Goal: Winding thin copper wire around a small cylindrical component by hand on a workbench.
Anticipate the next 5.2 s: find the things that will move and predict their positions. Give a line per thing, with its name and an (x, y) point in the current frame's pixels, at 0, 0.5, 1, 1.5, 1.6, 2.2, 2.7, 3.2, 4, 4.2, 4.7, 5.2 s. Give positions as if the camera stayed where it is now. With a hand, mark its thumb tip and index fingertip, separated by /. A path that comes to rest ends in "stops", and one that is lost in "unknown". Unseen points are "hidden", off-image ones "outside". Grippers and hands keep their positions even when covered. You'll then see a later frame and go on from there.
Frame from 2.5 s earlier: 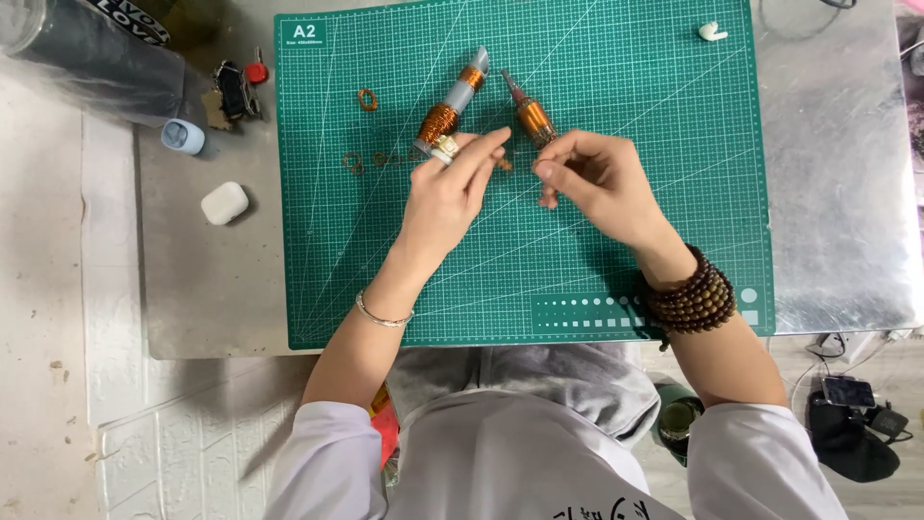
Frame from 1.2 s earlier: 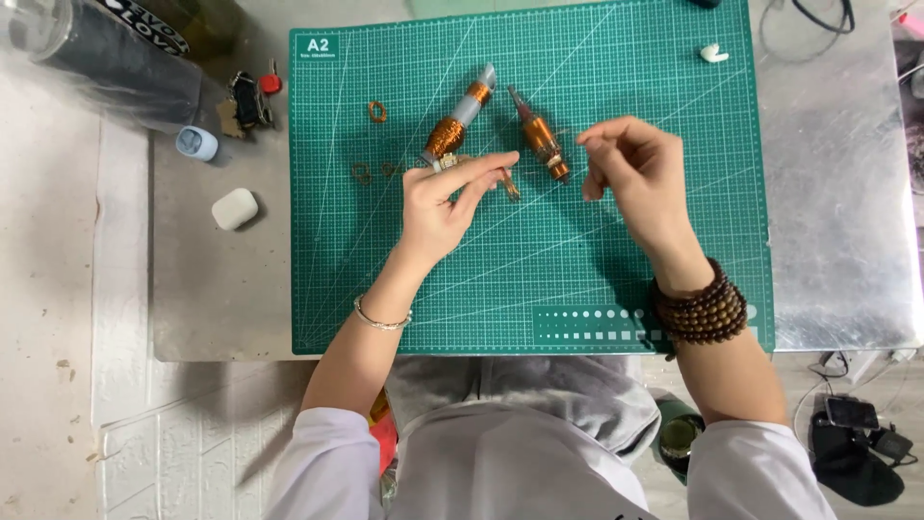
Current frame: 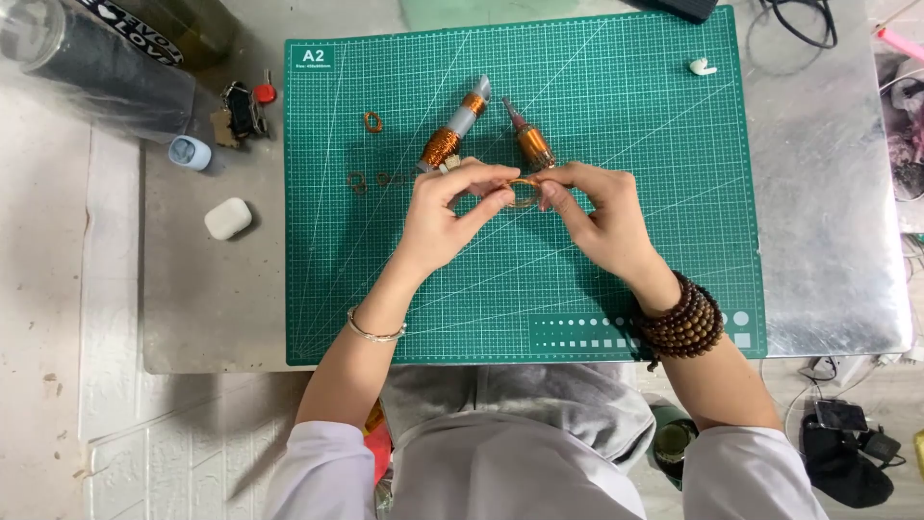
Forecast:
thin copper wire coil: (523, 192) (518, 198) (513, 207) (515, 200) (515, 198) (510, 195) (503, 188) (487, 187) (470, 194) (468, 200) (474, 203) (489, 211)
left hand: (509, 192)/(519, 171) (502, 190)/(520, 172) (498, 185)/(523, 174) (503, 199)/(521, 174) (503, 198)/(519, 171) (499, 180)/(512, 174) (489, 173)/(500, 162) (474, 166)/(490, 158) (475, 167)/(491, 159) (478, 168)/(499, 161) (484, 175)/(506, 143) (494, 183)/(516, 149)
right hand: (547, 185)/(529, 187) (550, 179)/(533, 183) (538, 194)/(521, 197) (549, 186)/(538, 200) (548, 187)/(539, 202) (546, 192)/(544, 213) (556, 182)/(547, 196) (567, 197)/(559, 215) (521, 215)/(515, 218) (523, 211)/(516, 214) (538, 196)/(528, 201) (520, 237)/(498, 235)

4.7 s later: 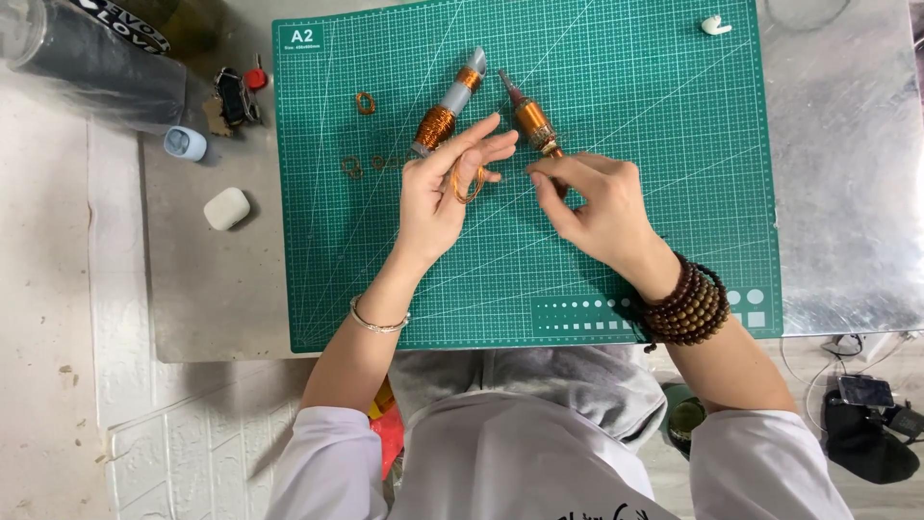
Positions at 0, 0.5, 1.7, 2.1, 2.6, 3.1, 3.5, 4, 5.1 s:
thin copper wire coil: (468, 183) (483, 191) (514, 188) (497, 178) (491, 181) (499, 190) (497, 191) (481, 184) (465, 168)
left hand: (475, 153)/(498, 118) (488, 161)/(509, 124) (489, 180)/(509, 196) (516, 186)/(487, 189) (520, 183)/(490, 195) (516, 180)/(500, 200) (512, 181)/(496, 204) (501, 168)/(485, 195) (500, 166)/(468, 185)
right hand: (534, 173)/(525, 179) (515, 217)/(493, 217) (552, 173)/(559, 178) (550, 174)/(556, 177) (555, 169)/(556, 173) (567, 155)/(551, 140) (557, 152)/(556, 152) (574, 152)/(557, 143) (550, 158)/(531, 123)

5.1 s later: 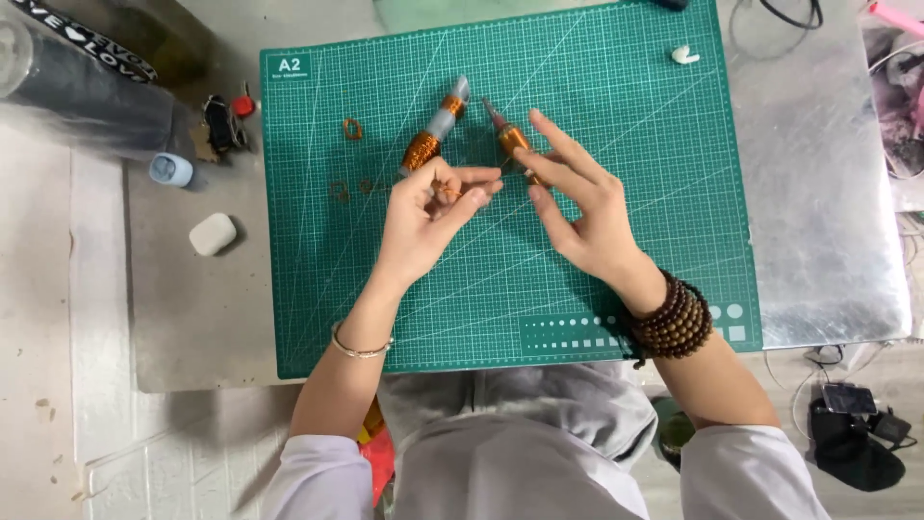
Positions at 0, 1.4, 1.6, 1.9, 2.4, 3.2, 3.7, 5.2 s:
thin copper wire coil: (450, 192) (469, 213) (439, 190) (432, 192) (458, 206) (422, 187) (443, 168) (466, 195)
left hand: (484, 190)/(454, 208) (489, 199)/(473, 223) (458, 171)/(447, 200) (450, 167)/(438, 201) (479, 186)/(464, 214) (445, 169)/(426, 199) (421, 159)/(437, 178) (450, 185)/(484, 205)
right hand: (533, 181)/(513, 148) (525, 213)/(522, 220) (535, 256)/(527, 269) (541, 218)/(536, 221) (532, 191)/(527, 163) (631, 181)/(611, 198) (600, 174)/(572, 159) (498, 190)/(486, 200)

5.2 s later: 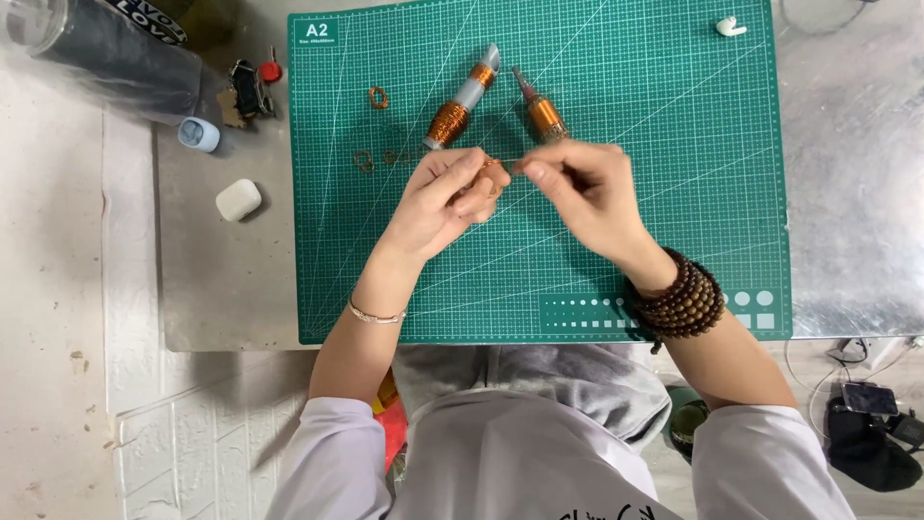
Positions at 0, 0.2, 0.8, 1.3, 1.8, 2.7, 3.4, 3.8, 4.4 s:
thin copper wire coil: (494, 166) (495, 163) (512, 174) (516, 175) (511, 178) (508, 173) (505, 161) (511, 171) (490, 188)
left hand: (477, 155)/(511, 178) (481, 156)/(517, 169) (501, 161)/(528, 186) (503, 162)/(530, 190) (502, 167)/(528, 194) (489, 145)/(508, 183) (493, 153)/(521, 159) (505, 175)/(535, 153) (496, 182)/(514, 178)
right hand: (527, 162)/(514, 172) (535, 154)/(515, 158) (519, 184)/(520, 182) (538, 187)/(525, 161) (536, 170)/(514, 174) (520, 179)/(512, 174) (515, 179)/(507, 178) (525, 180)/(516, 179) (531, 171)/(519, 168)

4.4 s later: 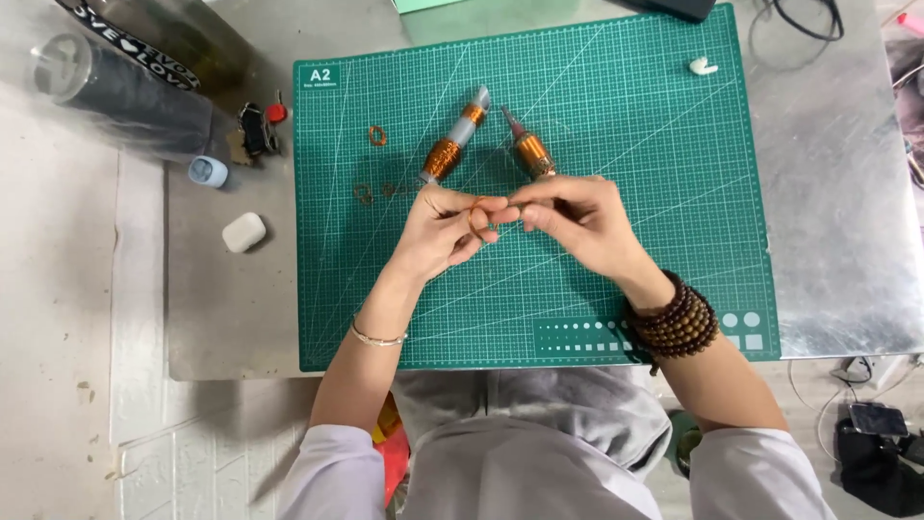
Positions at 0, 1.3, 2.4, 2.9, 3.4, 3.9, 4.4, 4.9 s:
thin copper wire coil: (481, 220) (494, 191) (456, 167) (514, 224) (450, 177) (445, 173) (472, 176) (477, 176)
left hand: (487, 214)/(504, 210) (492, 194)/(502, 185) (462, 168)/(470, 144) (513, 223)/(531, 214) (460, 173)/(469, 151) (459, 170)/(461, 147) (484, 174)/(490, 155) (481, 179)/(494, 162)
right hand: (518, 204)/(506, 202) (515, 209)/(504, 212) (505, 229)/(495, 231) (535, 196)/(526, 198) (499, 267)/(495, 268) (502, 249)/(497, 252) (496, 262)/(485, 269) (507, 254)/(498, 260)

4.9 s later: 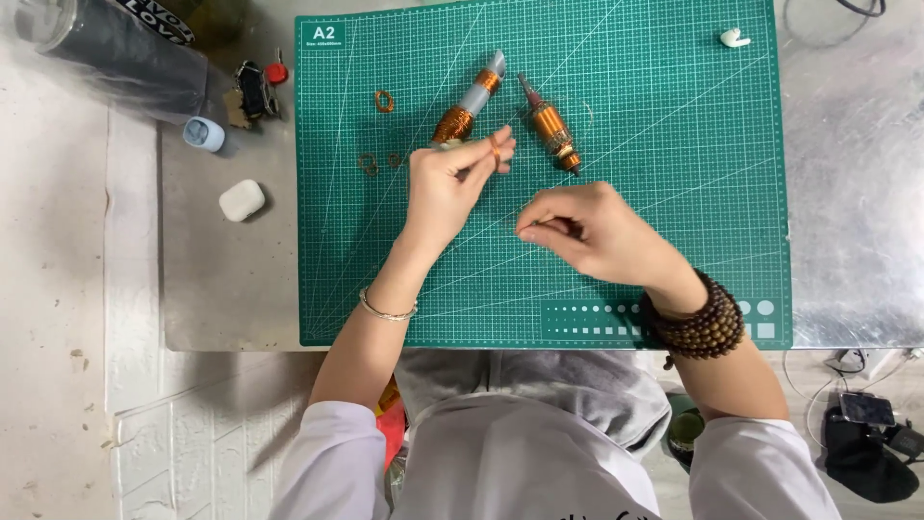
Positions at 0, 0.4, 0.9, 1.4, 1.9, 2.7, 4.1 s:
thin copper wire coil: (495, 147) (528, 188) (510, 188) (496, 153) (489, 131) (532, 191) (513, 163)
left hand: (497, 151)/(513, 133) (529, 193)/(545, 181) (525, 194)/(540, 180) (503, 157)/(518, 129) (491, 145)/(500, 106) (527, 198)/(542, 190) (504, 169)/(517, 168)
right hand: (524, 231)/(515, 238) (564, 167)/(555, 169) (531, 178)/(527, 186) (515, 186)/(499, 186) (519, 193)/(505, 191) (547, 182)/(542, 189) (550, 186)/(554, 194)

